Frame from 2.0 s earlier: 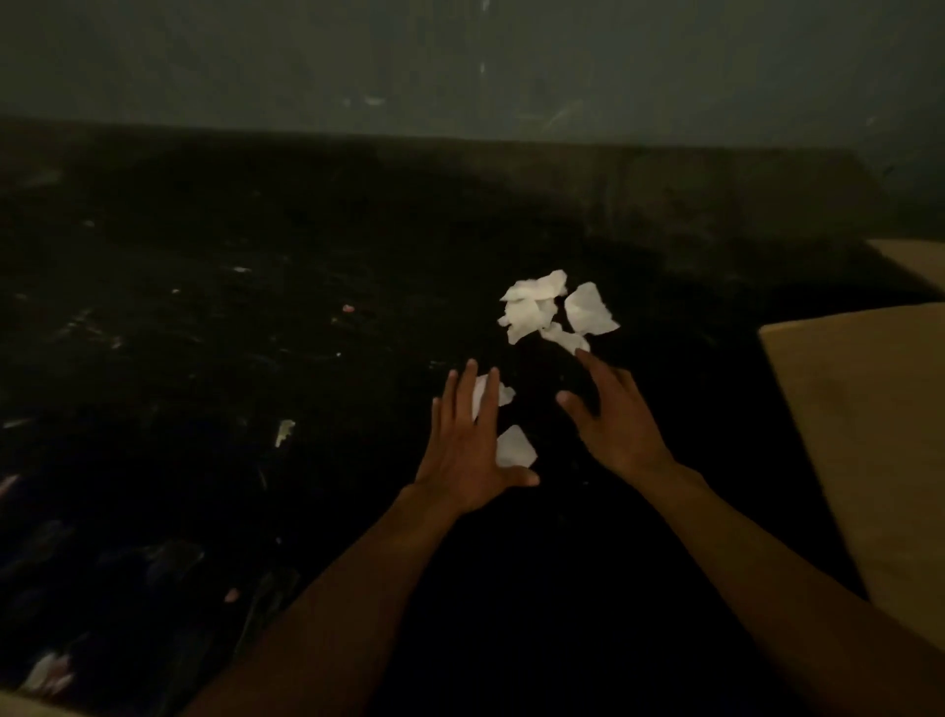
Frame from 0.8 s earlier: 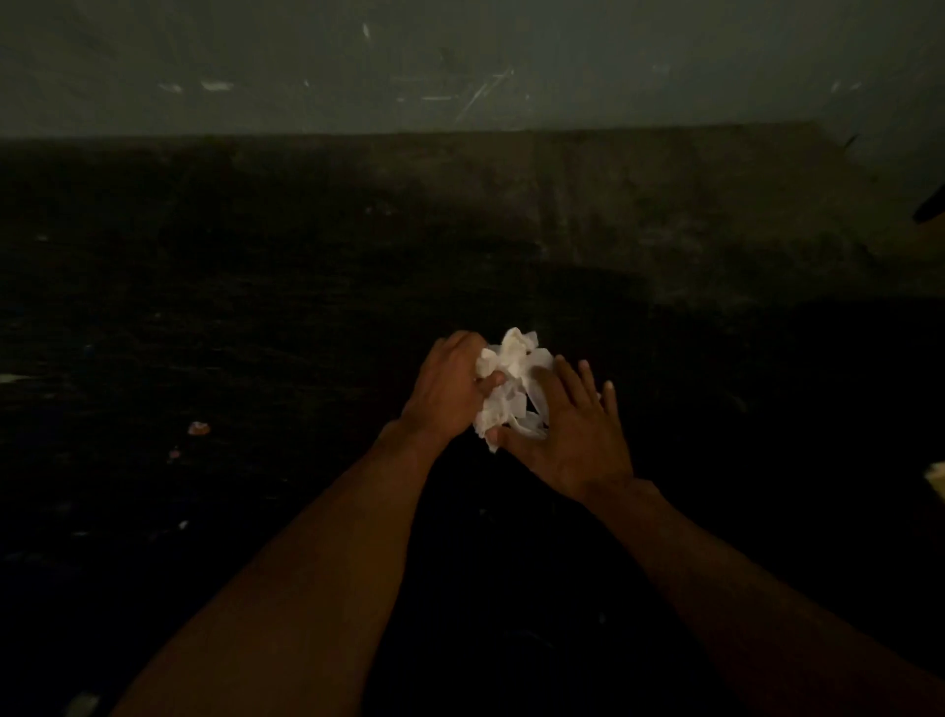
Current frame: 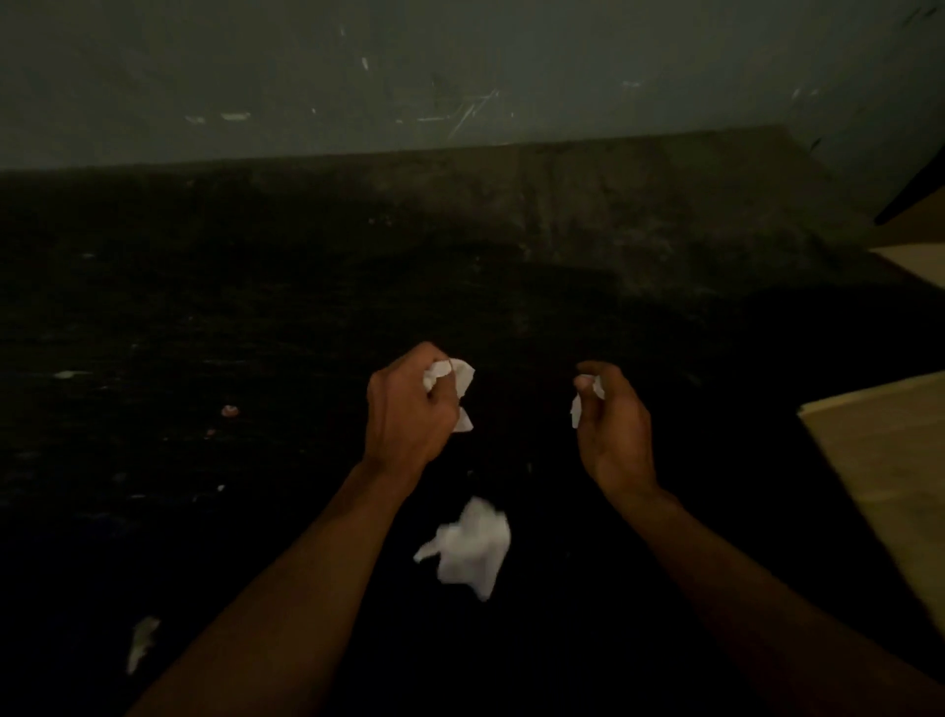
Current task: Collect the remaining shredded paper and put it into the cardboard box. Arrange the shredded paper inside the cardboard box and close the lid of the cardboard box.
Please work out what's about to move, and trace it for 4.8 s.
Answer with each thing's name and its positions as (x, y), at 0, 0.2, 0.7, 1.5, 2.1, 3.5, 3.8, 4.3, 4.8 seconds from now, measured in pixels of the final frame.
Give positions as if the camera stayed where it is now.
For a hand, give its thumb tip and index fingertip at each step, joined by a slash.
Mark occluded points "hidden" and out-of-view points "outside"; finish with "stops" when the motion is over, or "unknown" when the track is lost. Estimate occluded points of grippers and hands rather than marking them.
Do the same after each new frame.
handful of white paper scraps: (452, 386) (455, 422) (492, 623) hidden hidden hidden hidden hidden hidden
handful of white paper scraps: (585, 396) (592, 404) (669, 534) hidden hidden hidden hidden hidden hidden
left hand: (443, 363)/(451, 374) (461, 388)/(463, 407) (504, 640)/(494, 598) unknown
right hand: (589, 380)/(581, 362) (585, 383)/(580, 370) (655, 531)/(654, 496) unknown

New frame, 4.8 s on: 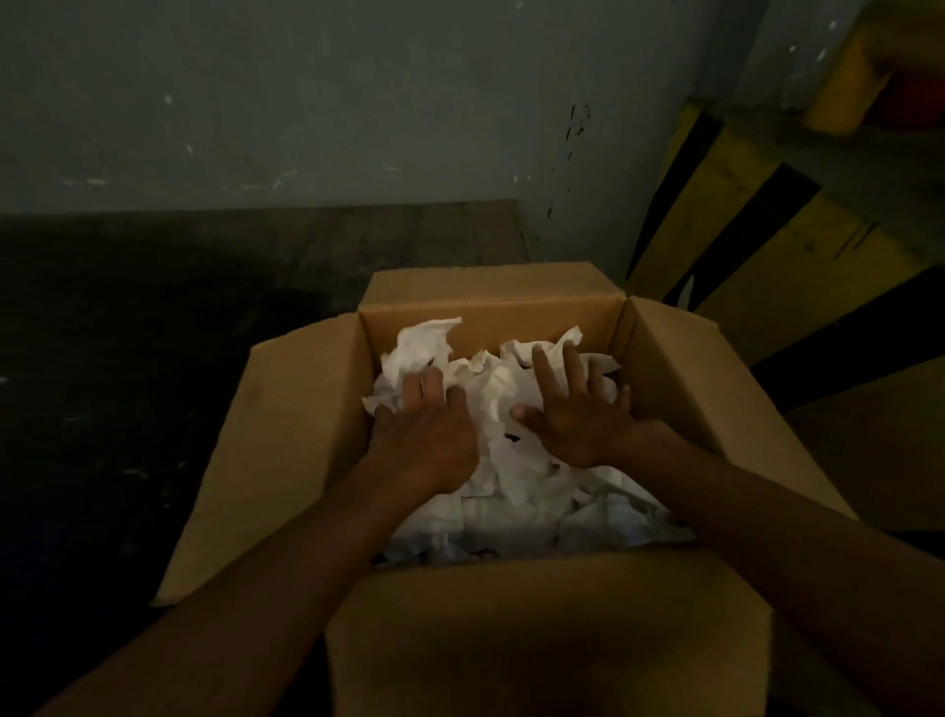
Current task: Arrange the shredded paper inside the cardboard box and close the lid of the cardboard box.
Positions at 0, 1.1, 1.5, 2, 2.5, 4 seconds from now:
pile of white shredded paper: (502, 441) (502, 451) (501, 445) (519, 439) (544, 452) (510, 443)
left hand: (481, 425)/(460, 369) (475, 533)/(471, 389) (447, 538)/(465, 425) (522, 484)/(488, 397) (530, 476)/(490, 368) (583, 549)/(587, 529)
right hand: (511, 401)/(537, 346) (562, 534)/(543, 394) (578, 514)/(553, 435) (559, 512)/(558, 388) (597, 466)/(605, 355) (627, 514)/(624, 439)

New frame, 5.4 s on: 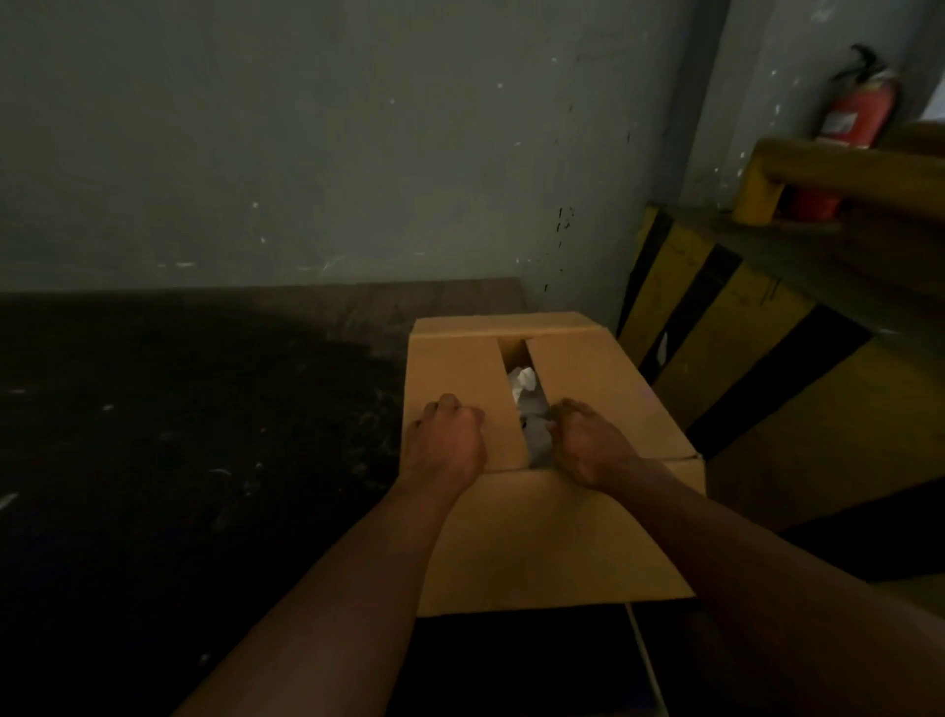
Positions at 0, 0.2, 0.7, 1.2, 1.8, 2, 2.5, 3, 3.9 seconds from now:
brown cardboard box: (532, 451) (533, 447) (525, 434) (534, 442) (543, 474) (543, 470) (541, 476) (546, 486) (533, 452)
left hand: (479, 421)/(479, 414) (471, 386)/(468, 372) (466, 367)/(417, 303) (418, 351)/(426, 327) (464, 422)/(437, 378) (458, 426)/(426, 383) (451, 452)/(394, 417) (389, 496)/(398, 507) (510, 393)/(497, 362)
right hand: (554, 432)/(556, 427) (560, 391)/(562, 377) (564, 332)/(599, 313) (619, 337)/(612, 311) (640, 396)/(634, 374) (624, 392)/(624, 367) (619, 435)/(623, 418) (575, 530)/(580, 463) (555, 394)/(566, 364)

